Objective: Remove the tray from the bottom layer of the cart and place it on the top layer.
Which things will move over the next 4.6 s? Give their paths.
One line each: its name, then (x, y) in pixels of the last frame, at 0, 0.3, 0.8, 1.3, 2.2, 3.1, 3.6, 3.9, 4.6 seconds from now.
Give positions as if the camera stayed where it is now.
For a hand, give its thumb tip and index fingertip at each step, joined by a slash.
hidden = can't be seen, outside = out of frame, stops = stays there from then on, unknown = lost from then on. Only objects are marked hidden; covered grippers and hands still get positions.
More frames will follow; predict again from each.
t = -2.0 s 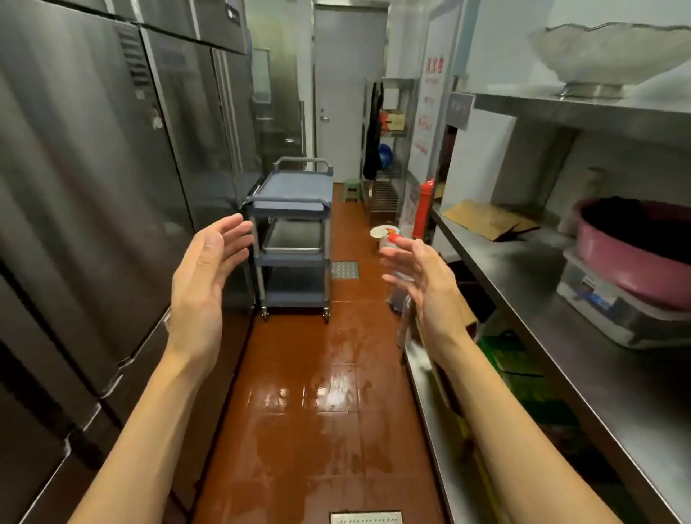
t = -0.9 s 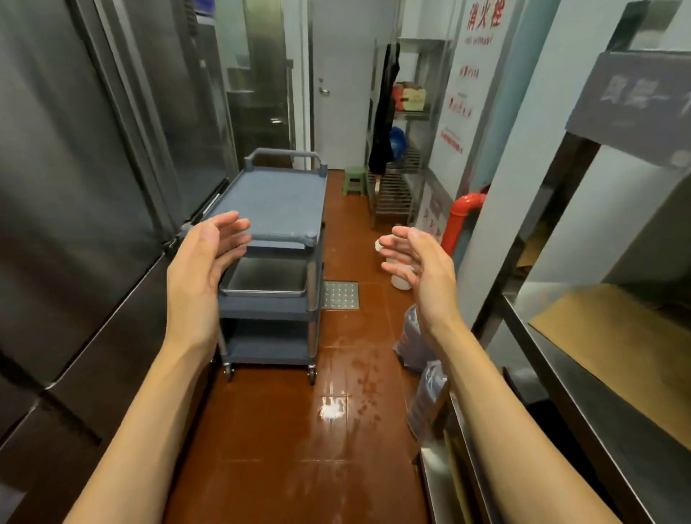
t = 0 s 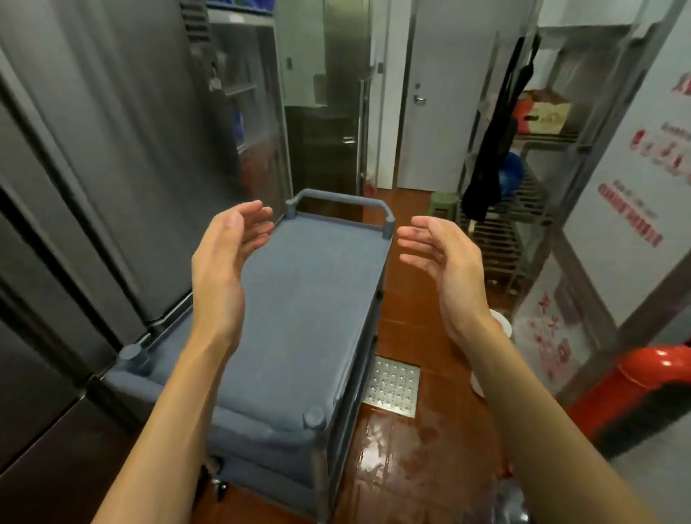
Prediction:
silver rectangular metal tray: (261, 419) (261, 419) (261, 419) (261, 419) (261, 419) (323, 368) (322, 360) (328, 355) (377, 325)
left hand: (235, 212)/(263, 202) (296, 177)/(306, 171) (318, 182)/(318, 180) (332, 212)/(326, 213) (400, 304)/(392, 306) (348, 378)/(335, 379) (344, 379)/(336, 378) (347, 378)/(342, 373) (392, 340)/(383, 339)
right hand: (432, 219)/(411, 220) (407, 170)/(393, 175) (376, 154)/(365, 160) (354, 177)/(348, 182) (391, 250)/(388, 256) (360, 338)/(349, 336) (361, 327)/(351, 326) (363, 322)/(357, 318) (399, 299)/(388, 295)

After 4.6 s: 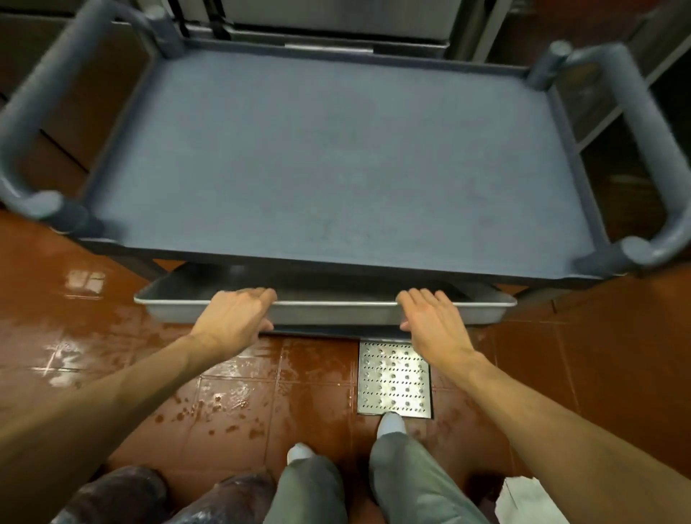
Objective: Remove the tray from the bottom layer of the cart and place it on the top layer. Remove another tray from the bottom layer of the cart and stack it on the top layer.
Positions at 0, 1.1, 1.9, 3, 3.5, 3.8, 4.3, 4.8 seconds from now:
silver rectangular metal tray: (326, 294) (361, 293) (353, 124) (344, 161) (349, 158) (357, 150) stops
left hand: (276, 318)/(271, 302) (204, 433)/(144, 325) (183, 101)/outside (283, 203)/(281, 203) (305, 217)/(295, 199) (302, 304)/(303, 301) (279, 309)/(279, 290) (291, 301)/(297, 285)
right hand: (403, 327)/(399, 301) (561, 372)/(552, 295) (467, 81)/outside (414, 220)/(399, 204) (382, 216)/(380, 203) (325, 320)/(324, 310) (376, 315)/(374, 300) (386, 305)/(380, 288)

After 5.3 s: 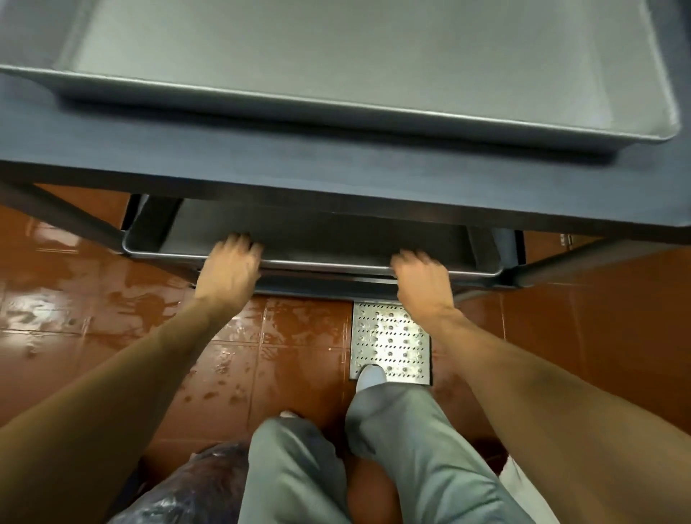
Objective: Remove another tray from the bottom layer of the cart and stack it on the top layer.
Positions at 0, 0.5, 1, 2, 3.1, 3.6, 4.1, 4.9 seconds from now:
silver rectangular metal tray: (315, 240) (318, 270) (308, 298) hidden outside outside outside (317, 2)
left hand: (260, 271)/(254, 251) (248, 317)/(241, 299) (207, 334)/(188, 235) unknown
right hand: (409, 282)/(396, 266) (414, 316)/(426, 289) (458, 326)/(489, 257) unknown

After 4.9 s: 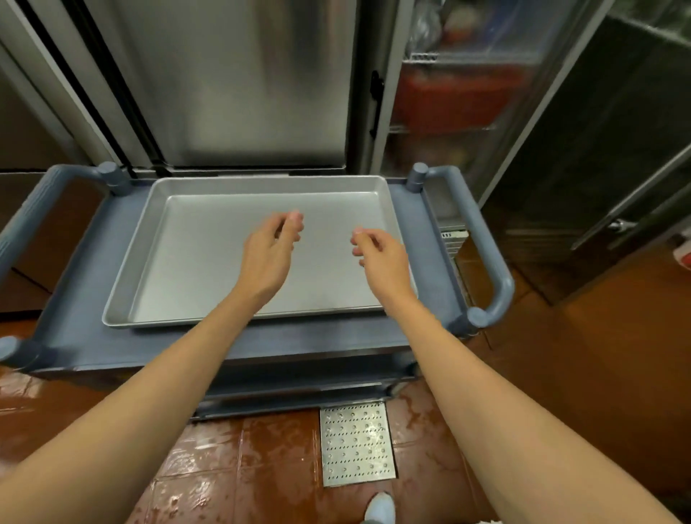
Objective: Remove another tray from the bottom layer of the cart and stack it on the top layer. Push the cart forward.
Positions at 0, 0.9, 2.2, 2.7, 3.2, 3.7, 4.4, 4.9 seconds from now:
blue-grey three-tier utility cart: (259, 281) (259, 281) (296, 280) (288, 279) (252, 285) (195, 300) (86, 316) outside
left hand: (293, 215)/(303, 222) (447, 87)/(447, 93) (484, 232)/(481, 251) (468, 248)/(487, 268) (433, 260)/(448, 282) (382, 249)/(377, 286) (250, 259)/(233, 289) (113, 262)/(96, 291)
right hand: (356, 231)/(350, 238) (524, 108)/(508, 112) (461, 199)/(461, 203) (452, 203)/(458, 207) (423, 213)/(431, 217) (357, 231)/(365, 229) (248, 245)/(242, 238) (117, 242)/(120, 238)

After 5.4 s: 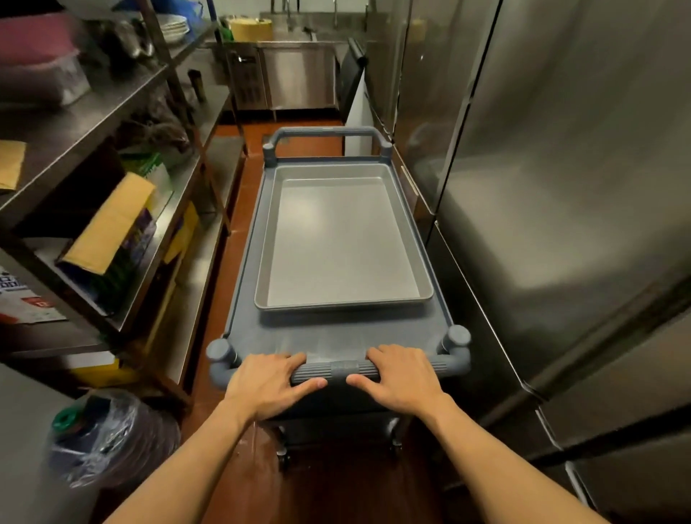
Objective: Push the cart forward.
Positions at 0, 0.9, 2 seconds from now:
blue-grey three-tier utility cart: (337, 272) (350, 203) (363, 240)
left hand: (323, 382)/(294, 373) (339, 262)/(316, 284) (316, 183)/(336, 191)
right hand: (348, 377)/(375, 368) (371, 257)/(393, 276) (401, 254)/(399, 259)

